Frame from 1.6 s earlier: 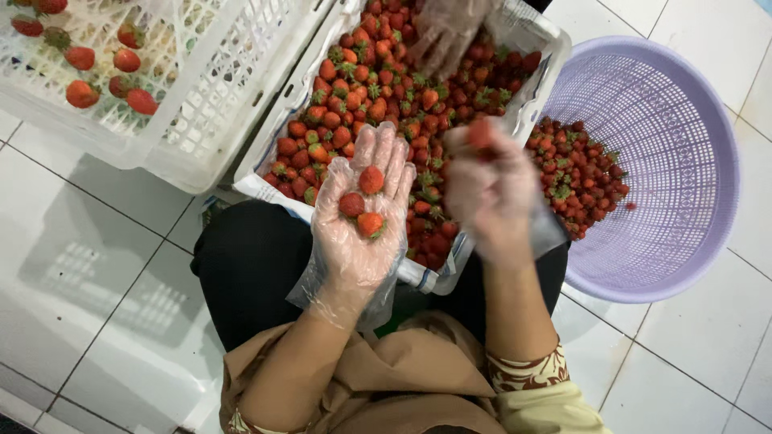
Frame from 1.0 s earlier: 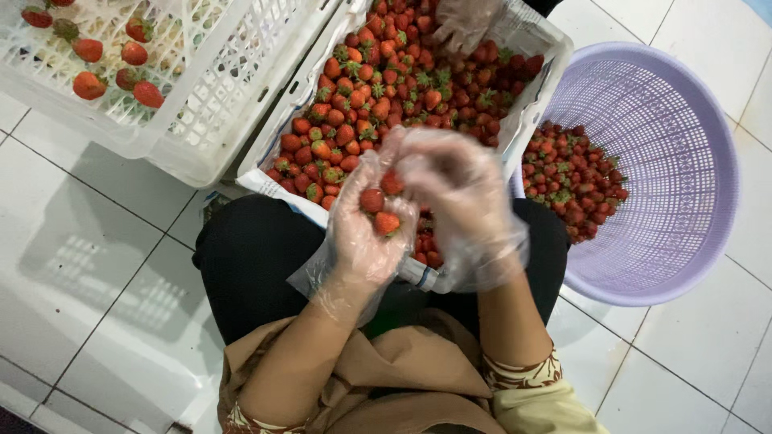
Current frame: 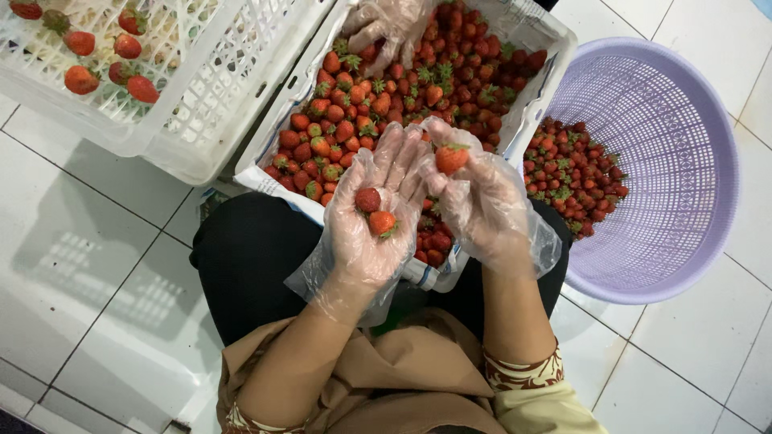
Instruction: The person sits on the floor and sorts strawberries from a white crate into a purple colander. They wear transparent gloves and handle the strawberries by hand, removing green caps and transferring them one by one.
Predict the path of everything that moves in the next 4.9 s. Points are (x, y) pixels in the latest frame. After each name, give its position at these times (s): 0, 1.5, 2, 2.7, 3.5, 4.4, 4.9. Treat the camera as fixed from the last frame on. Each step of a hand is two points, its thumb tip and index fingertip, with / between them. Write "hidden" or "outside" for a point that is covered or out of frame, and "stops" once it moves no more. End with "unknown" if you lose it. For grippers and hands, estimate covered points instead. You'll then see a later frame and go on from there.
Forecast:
orange-red strawberry: (451, 158) (455, 114) hidden hidden hidden hidden hidden
dark red strawberry: (367, 199) (364, 200) (391, 190) (440, 172) (427, 186) (439, 162) (449, 155)
orange strawberry with green cap: (382, 223) (380, 220) (384, 218) (384, 223) (379, 217) (370, 190) (381, 187)
left hand: (351, 157)/(396, 129) (347, 160)/(389, 128) (352, 160)/(383, 151) (340, 155)/(401, 127) (331, 160)/(379, 129) (343, 164)/(368, 154) (357, 168)/(386, 146)
right hand: (472, 151)/(438, 130) (469, 102)/(460, 79) (340, 176)/(341, 167) (463, 154)/(440, 142) (402, 207)/(400, 185) (463, 146)/(438, 149) (475, 152)/(434, 139)

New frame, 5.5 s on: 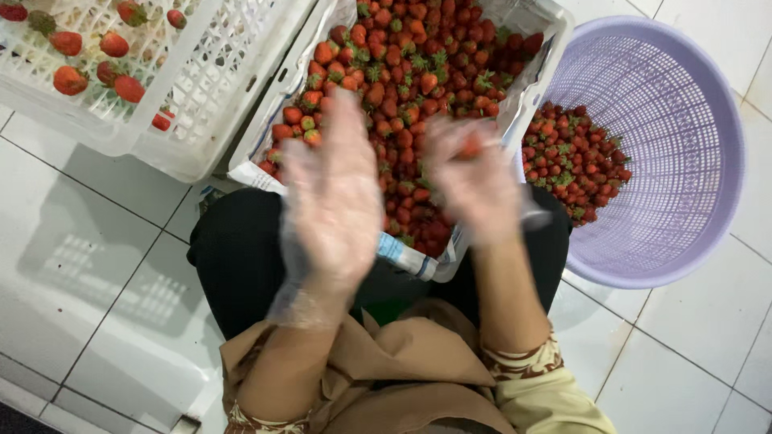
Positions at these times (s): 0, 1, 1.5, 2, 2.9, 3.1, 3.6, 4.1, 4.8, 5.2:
handful of strawberries: hidden hidden hidden (374, 162) (367, 189) (365, 192) (361, 194) stops
red strawberry: hidden hidden hidden hidden (388, 159) (408, 143) (424, 143) (431, 146) (436, 143) (414, 184)
large orange-red strawberry: hidden hidden hidden hidden (358, 203) (351, 206) (343, 211) (338, 213) stops
left hand: (281, 157)/(327, 107) (224, 150)/(251, 95) (237, 148)/(263, 100) (250, 147)/(276, 100) (326, 156)/(351, 130) (326, 160)/(350, 126) (323, 161)/(349, 127) (320, 160)/(350, 121) (319, 161)/(351, 119) (316, 157)/(351, 112)
right hand: (500, 115)/(466, 112) (373, 191)/(332, 153) (380, 199)/(334, 167) (393, 179)/(356, 167) (426, 169)/(422, 158) (455, 159)/(452, 137) (438, 159)/(452, 117) (454, 135)/(446, 129) (453, 141)/(443, 121) (386, 191)/(387, 171)

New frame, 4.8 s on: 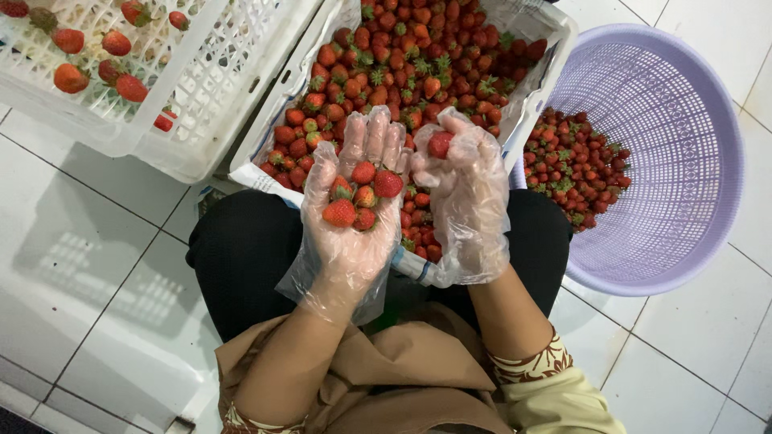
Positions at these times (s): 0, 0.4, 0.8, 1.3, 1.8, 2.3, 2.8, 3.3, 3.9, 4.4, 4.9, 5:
handful of strawberries: (362, 194) (361, 192) (362, 205) (358, 204) (364, 201) (371, 189) (375, 191) (410, 175) (434, 175) (439, 172) (440, 172) (456, 171)
red strawberry: (440, 145) (417, 186) (415, 183) hidden hidden hidden hidden hidden hidden hidden hidden hidden
large orange-red strawberry: (339, 213) (338, 210) (348, 214) (345, 215) (351, 205) (372, 188) (376, 191) (388, 175) (402, 155) (395, 154) (382, 140) (314, 78)
left hand: (323, 159)/(356, 118) (320, 156)/(356, 111) (330, 159)/(373, 118) (327, 158)/(367, 118) (329, 150)/(376, 116) (339, 153)/(369, 112) (305, 166)/(362, 120) (415, 194)/(413, 140) (394, 168)/(400, 140) (370, 160)/(385, 128) (350, 141)/(369, 117) (276, 92)/(297, 61)
right hand: (458, 144)/(448, 123) (389, 192)/(391, 172) (384, 184)/(383, 165) (405, 179)/(407, 172) (401, 175)/(395, 173) (450, 141)/(434, 157) (434, 151)/(411, 138) (439, 154)/(415, 148) (461, 133)/(440, 150) (468, 132)/(443, 149) (468, 136)/(448, 152) (485, 136)/(468, 152)

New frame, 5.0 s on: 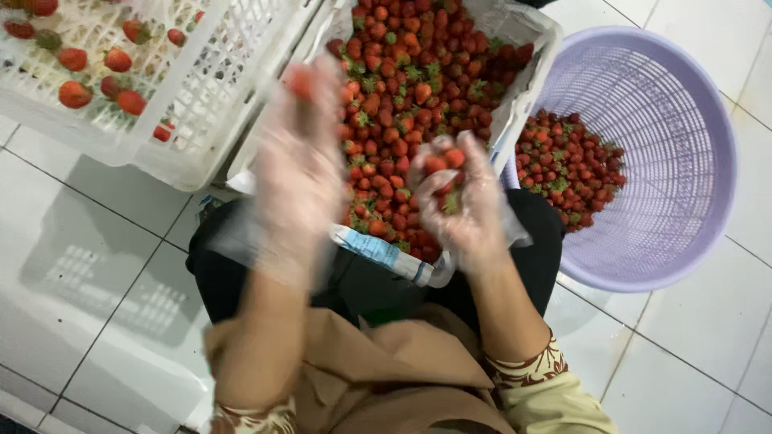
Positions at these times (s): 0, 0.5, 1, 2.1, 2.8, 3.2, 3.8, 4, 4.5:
handful of strawberries: hidden hidden hidden (342, 142) (406, 142) (390, 166) (375, 169) (370, 172) (364, 170)
small bunch of strawberries: hidden hidden hidden hidden hidden hidden (425, 180) (435, 166) (454, 167)
left hand: (264, 97)/(284, 67) (189, 74)/(215, 24) (236, 90)/(255, 50) (252, 95)/(272, 61) (307, 130)/(326, 115) (347, 146)/(372, 124) (341, 149)/(363, 114) (337, 149)/(359, 116) (328, 145)/(351, 113)
right hand: (472, 134)/(456, 149) (683, 142)/(626, 127) (312, 156)/(311, 101) (328, 174)/(316, 129) (418, 100)/(404, 103) (442, 134)/(415, 143) (452, 150)/(443, 130) (453, 146)/(445, 124) (470, 138)/(451, 104)

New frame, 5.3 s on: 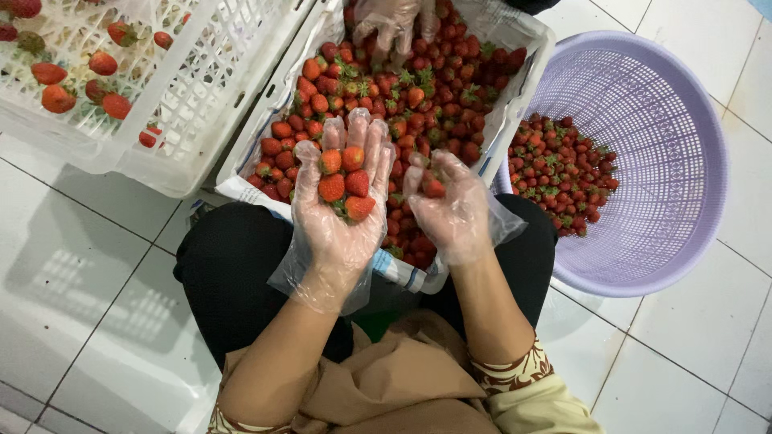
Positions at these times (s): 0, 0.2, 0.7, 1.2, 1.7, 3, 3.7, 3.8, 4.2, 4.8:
small bunch of strawberries: (432, 183) (431, 178) (442, 147) (460, 162) (422, 182) (420, 192) (412, 188) (414, 188) (421, 188) (427, 187)
right hand: (445, 153)/(435, 149) (440, 160)/(437, 144) (477, 127)/(442, 133) (484, 125)/(449, 144) (379, 181)/(391, 168) (441, 148)/(393, 158) (417, 156)/(414, 165) (425, 151)/(413, 161) (444, 147)/(410, 155) (446, 148)/(418, 148)

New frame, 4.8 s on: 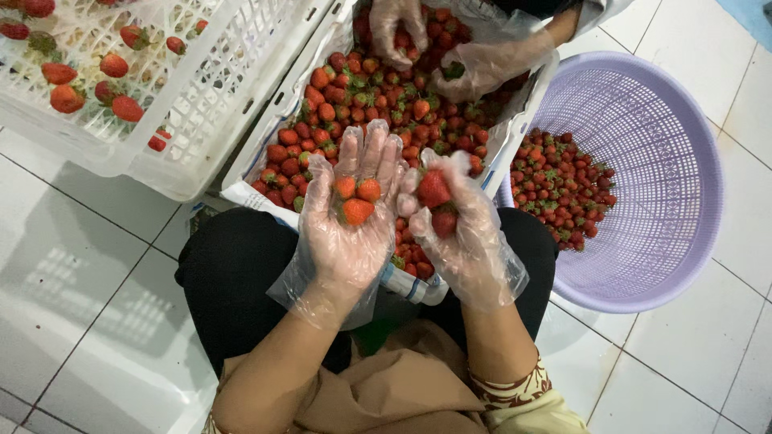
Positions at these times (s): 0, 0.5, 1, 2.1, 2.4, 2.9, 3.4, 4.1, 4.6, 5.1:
handful of strawberries: (356, 198) (356, 197) (357, 197) (406, 197) (438, 194) hidden hidden hidden hidden hidden
handful of strawberries: hidden hidden hidden hidden hidden hidden hidden hidden (351, 197) (391, 165)
left hand: (316, 164)/(352, 134) (316, 166)/(350, 136) (318, 166)/(354, 135) (306, 183)/(357, 128) (267, 163)/(320, 111) (192, 152)/(212, 92) (202, 155)/(219, 100) (212, 155)/(230, 100) (219, 156)/(240, 103) (273, 163)/(293, 121)
right hand: (459, 163)/(430, 162) (475, 155)/(433, 140) (467, 159)/(439, 157) (441, 159)/(402, 146) (463, 167)/(442, 153) (399, 179)/(390, 156) (324, 208)/(332, 176) (325, 216)/(338, 186) (335, 212)/(349, 191) (377, 147)/(376, 145)

